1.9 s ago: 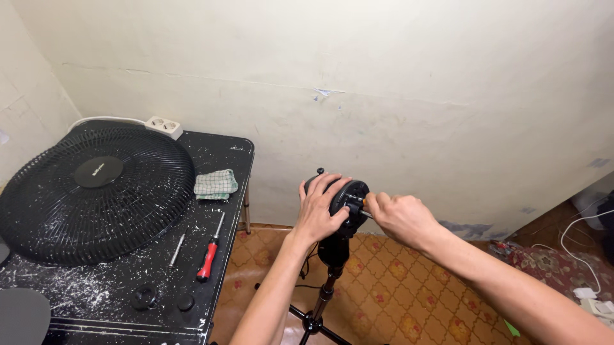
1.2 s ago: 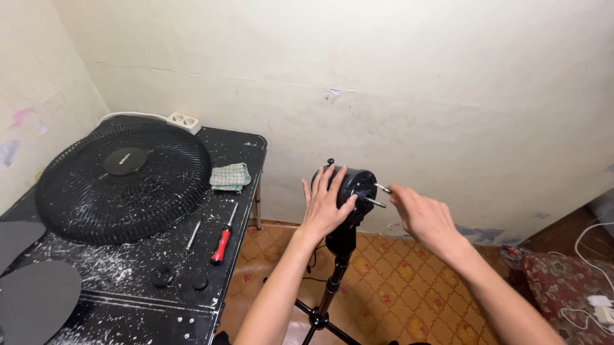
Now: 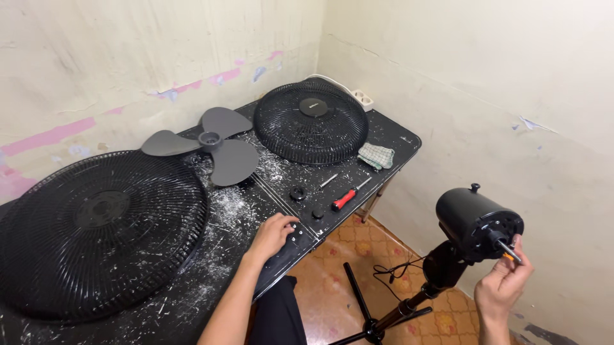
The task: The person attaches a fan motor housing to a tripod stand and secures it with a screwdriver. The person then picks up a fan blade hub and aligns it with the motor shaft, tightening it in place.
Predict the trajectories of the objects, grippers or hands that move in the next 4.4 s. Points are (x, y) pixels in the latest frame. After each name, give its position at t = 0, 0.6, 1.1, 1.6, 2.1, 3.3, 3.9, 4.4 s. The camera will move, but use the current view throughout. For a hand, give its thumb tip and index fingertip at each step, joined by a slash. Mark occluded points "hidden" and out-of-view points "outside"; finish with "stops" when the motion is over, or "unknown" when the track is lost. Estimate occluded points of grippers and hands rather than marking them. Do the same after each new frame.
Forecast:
red and orange screwdriver: (509, 255) (517, 261) (542, 294) (544, 341) outside (500, 280) (490, 274) (492, 272)
small silver screw: (294, 226) (294, 229) (314, 201) (431, 235) (494, 289) hidden hidden hidden
left hand: (293, 229)/(296, 220) (293, 228)/(295, 226) (312, 202)/(312, 201) (424, 237)/(429, 231) (483, 284)/(490, 288) (454, 220)/(457, 220) (476, 193)/(482, 188) (502, 186)/(489, 196)
right hand: (505, 257)/(515, 249) (513, 264)/(519, 255) (539, 297)/(544, 287) (535, 336)/(552, 327) (519, 344)/(530, 334) (471, 262)/(506, 251) (460, 259)/(500, 252) (457, 257)/(514, 248)

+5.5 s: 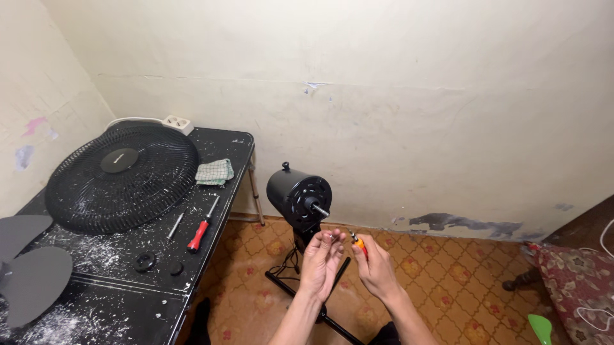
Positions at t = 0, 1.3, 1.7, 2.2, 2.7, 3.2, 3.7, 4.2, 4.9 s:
red and orange screwdriver: (361, 245) (348, 239) (342, 227) (333, 225) (332, 225) (330, 221) (333, 223) (328, 225) (321, 217)
small silver screw: (333, 236) (326, 221) (321, 215) (318, 214) hidden hidden hidden hidden hidden
left hand: (326, 237)/(329, 236) (325, 226)/(330, 221) (318, 220)/(324, 213) (315, 219)/(325, 210) (315, 220)/(324, 213) (321, 219)/(327, 214) (327, 220)/(334, 216) (323, 219)/(332, 211) (326, 215)/(333, 213)
right hand: (358, 247)/(360, 238) (348, 247)/(350, 233) (342, 232)/(344, 218) (333, 232)/(334, 218) (328, 227)/(330, 216) (344, 238)/(341, 217) (337, 237)/(343, 216) (336, 240)/(346, 222) (339, 235)/(334, 215)

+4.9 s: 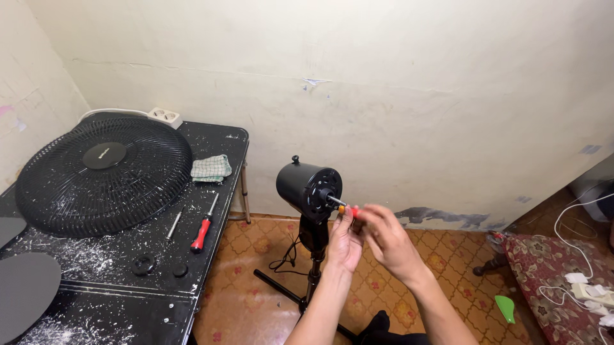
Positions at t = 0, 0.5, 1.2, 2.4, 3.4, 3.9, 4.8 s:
red and orange screwdriver: (349, 211) (352, 216) (347, 211) (350, 201) (355, 196) (352, 204) (361, 213)
black fan motor on stand: (309, 190) (309, 190) (309, 190) (309, 190) (323, 180) stops
left hand: (344, 210)/(349, 207) (341, 211)/(347, 207) (338, 210)/(341, 209) (346, 203)/(349, 197) (331, 173)/(327, 157) (333, 171)/(331, 161) (327, 173)/(328, 155)
right hand: (367, 228)/(363, 208) (357, 229)/(364, 211) (363, 227)/(354, 210) (360, 219)/(357, 198) (355, 197)/(365, 196) (355, 212)/(365, 207) (362, 215)/(356, 207)

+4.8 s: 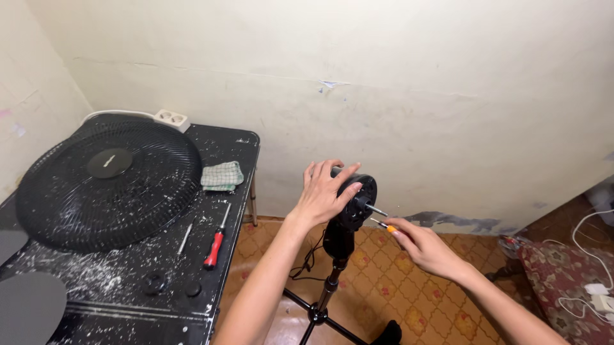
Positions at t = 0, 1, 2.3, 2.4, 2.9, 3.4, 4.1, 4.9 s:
red and orange screwdriver: (391, 229) (335, 264) (396, 274) (402, 278) (392, 283) (392, 276) (371, 250) (355, 237)
black fan motor on stand: (349, 197) (337, 209) stops
small silver screw: hidden (169, 341) (324, 261) (335, 258) (356, 259) (361, 248) (345, 230) (342, 228)
left hand: (358, 188)/(357, 166) (175, 343)/(164, 336) (319, 267)/(321, 258) (330, 264)/(333, 258) (347, 258)/(354, 255) (354, 249)/(363, 245) (343, 236)/(351, 225) (345, 237)/(355, 227)
right hand: (394, 232)/(385, 221) (337, 262)/(332, 255) (389, 276)/(388, 260) (393, 279)/(393, 265) (383, 285)/(383, 269) (386, 277)/(385, 261) (370, 262)/(370, 243) (361, 249)/(358, 230)

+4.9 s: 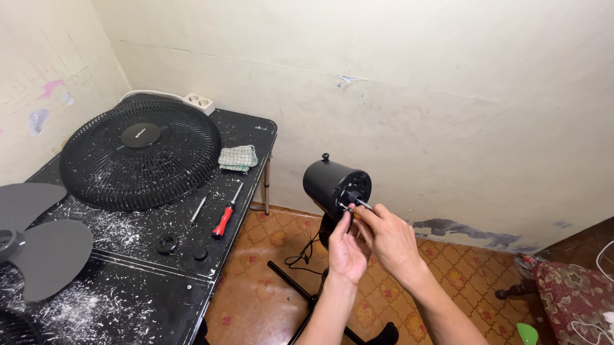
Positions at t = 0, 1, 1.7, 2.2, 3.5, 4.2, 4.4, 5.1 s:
red and orange screwdriver: (353, 212) (368, 212) (367, 211) (374, 210) (377, 208) (371, 202) (373, 204) (376, 204)
left hand: (344, 214)/(355, 206) (359, 209)/(365, 207) (359, 206)/(366, 206) (367, 208)/(370, 202) (360, 202)/(368, 197) (362, 200)/(367, 195) stops
right hand: (357, 223)/(357, 206) (382, 232)/(381, 209) (387, 232)/(380, 213) (382, 227)/(391, 210) (382, 219)/(390, 208) (382, 221)/(382, 200) (389, 218)/(385, 201) (387, 215)/(389, 201)

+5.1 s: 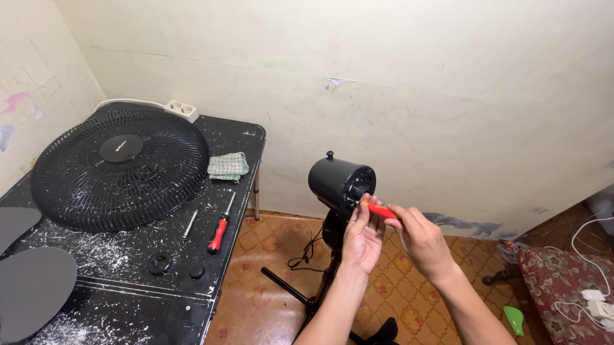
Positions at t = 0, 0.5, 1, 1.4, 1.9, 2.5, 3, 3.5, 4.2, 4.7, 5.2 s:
red and orange screwdriver: (378, 210) (370, 206) (366, 205) (369, 214) (360, 210) (362, 214) (406, 216) (375, 226) hidden hidden (404, 225)
black fan motor on stand: (342, 187) (342, 187) (348, 188) (348, 186) (345, 188) (344, 191) (342, 200) (345, 200) (346, 202) (382, 191) (374, 187)
small silver screw: (187, 308) (187, 308) (187, 308) (187, 308) (187, 308) (187, 308) (187, 308) (187, 308) (187, 309) (215, 290) (321, 251)
left hand: (361, 207)/(366, 197) (339, 208)/(355, 222) (347, 168)/(356, 163) (353, 176)/(359, 167) (354, 183)/(360, 168) (353, 189)/(355, 167) (282, 206)/(280, 191) (195, 310)/(190, 295) (185, 309)/(184, 306) (211, 291)/(211, 287) (318, 255)/(319, 248)
right hand: (390, 221)/(391, 206) (397, 227)/(381, 204) (390, 215)/(375, 195) (374, 223)/(378, 214) (380, 224)/(367, 207) (375, 228)/(366, 211) (404, 218)/(402, 221) (358, 237)/(365, 212) (340, 242)/(340, 223) (363, 227)/(367, 219) (389, 227)/(398, 216)

